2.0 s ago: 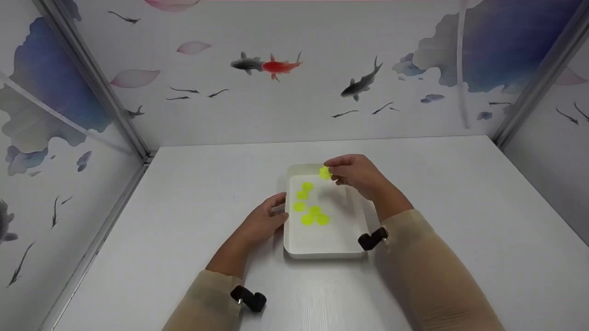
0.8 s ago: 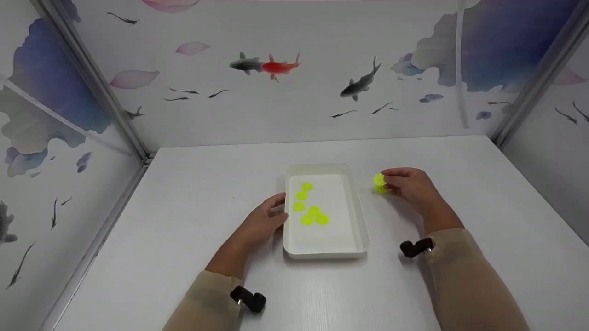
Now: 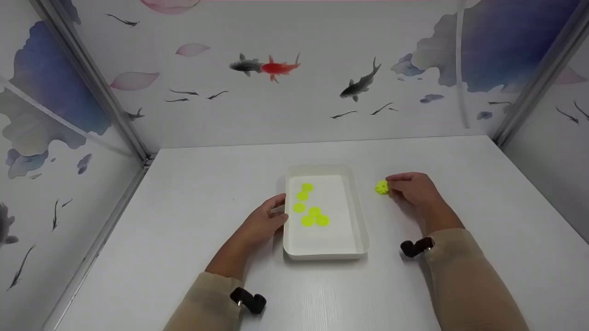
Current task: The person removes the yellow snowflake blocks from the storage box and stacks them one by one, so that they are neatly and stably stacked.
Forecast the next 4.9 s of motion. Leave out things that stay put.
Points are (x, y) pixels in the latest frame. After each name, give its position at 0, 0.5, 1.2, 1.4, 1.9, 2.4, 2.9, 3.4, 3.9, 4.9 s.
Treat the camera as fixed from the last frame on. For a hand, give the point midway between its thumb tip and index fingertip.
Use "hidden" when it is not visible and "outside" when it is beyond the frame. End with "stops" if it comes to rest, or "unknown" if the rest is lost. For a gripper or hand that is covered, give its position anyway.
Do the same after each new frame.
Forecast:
right hand: (390, 184) (390, 184) (389, 178) (382, 174) (356, 176) (322, 181) (314, 194) (316, 202) (319, 207) (319, 207)

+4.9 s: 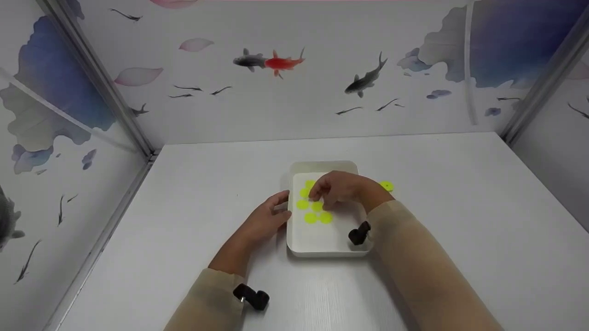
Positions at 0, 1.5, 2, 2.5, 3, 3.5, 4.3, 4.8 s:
yellow snowflake block: (318, 207) (314, 189) (334, 177) (370, 172) (385, 178) (389, 183) stops
right hand: (322, 204) (318, 185) (339, 174) (374, 170) (390, 174) (396, 179) stops

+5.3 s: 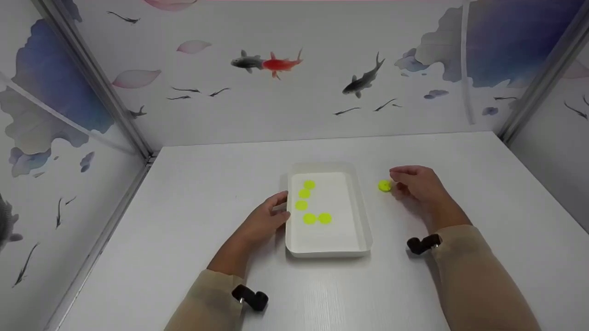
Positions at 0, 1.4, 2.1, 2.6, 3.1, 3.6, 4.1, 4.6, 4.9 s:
yellow snowflake block: (325, 218) (325, 218) (325, 218) (325, 218) (325, 218) (322, 213) (319, 211) (316, 188) (329, 174)
right hand: (393, 175) (326, 184) (317, 195) (325, 210) (327, 215) (327, 212) (323, 206) (321, 185) (334, 171)

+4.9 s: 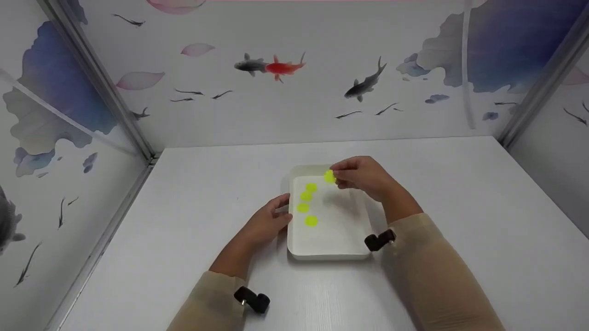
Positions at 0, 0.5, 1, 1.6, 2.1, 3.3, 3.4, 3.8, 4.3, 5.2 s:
yellow snowflake block: (330, 177) (357, 169) (382, 174) (390, 183) (387, 187) stops
right hand: (336, 174) (364, 166) (387, 172) (396, 179) (396, 182) (395, 178) (393, 174) (377, 169) (352, 175) (311, 179)

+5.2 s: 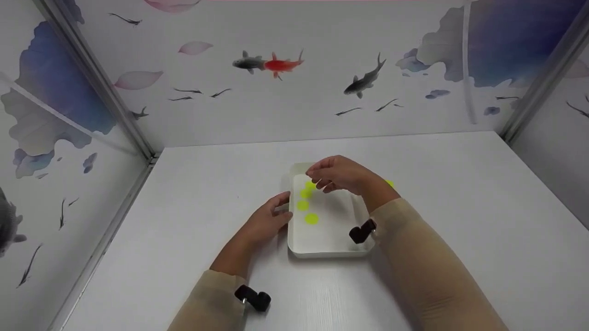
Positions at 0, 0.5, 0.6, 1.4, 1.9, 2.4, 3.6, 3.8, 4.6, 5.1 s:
yellow snowflake block: (311, 219) (311, 219) (311, 219) (311, 219) (311, 219) (312, 218) (313, 210) (310, 201) (354, 167) (379, 169)
right hand: (311, 176) (309, 195) (311, 199) (319, 214) (319, 215) (319, 217) (316, 202) (315, 195) (360, 163) (385, 164)

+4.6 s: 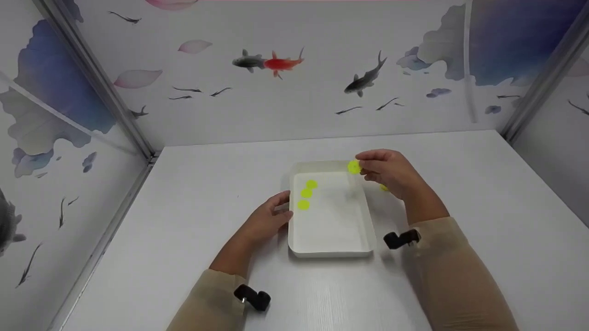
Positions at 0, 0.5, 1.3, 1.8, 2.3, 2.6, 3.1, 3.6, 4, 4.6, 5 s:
yellow snowflake block: (354, 166) (380, 168) (390, 180) stops
right hand: (361, 162) (385, 163) (397, 176) (395, 177) (396, 178) (396, 178) (398, 168) (367, 165) (340, 169) (318, 160) (314, 162)

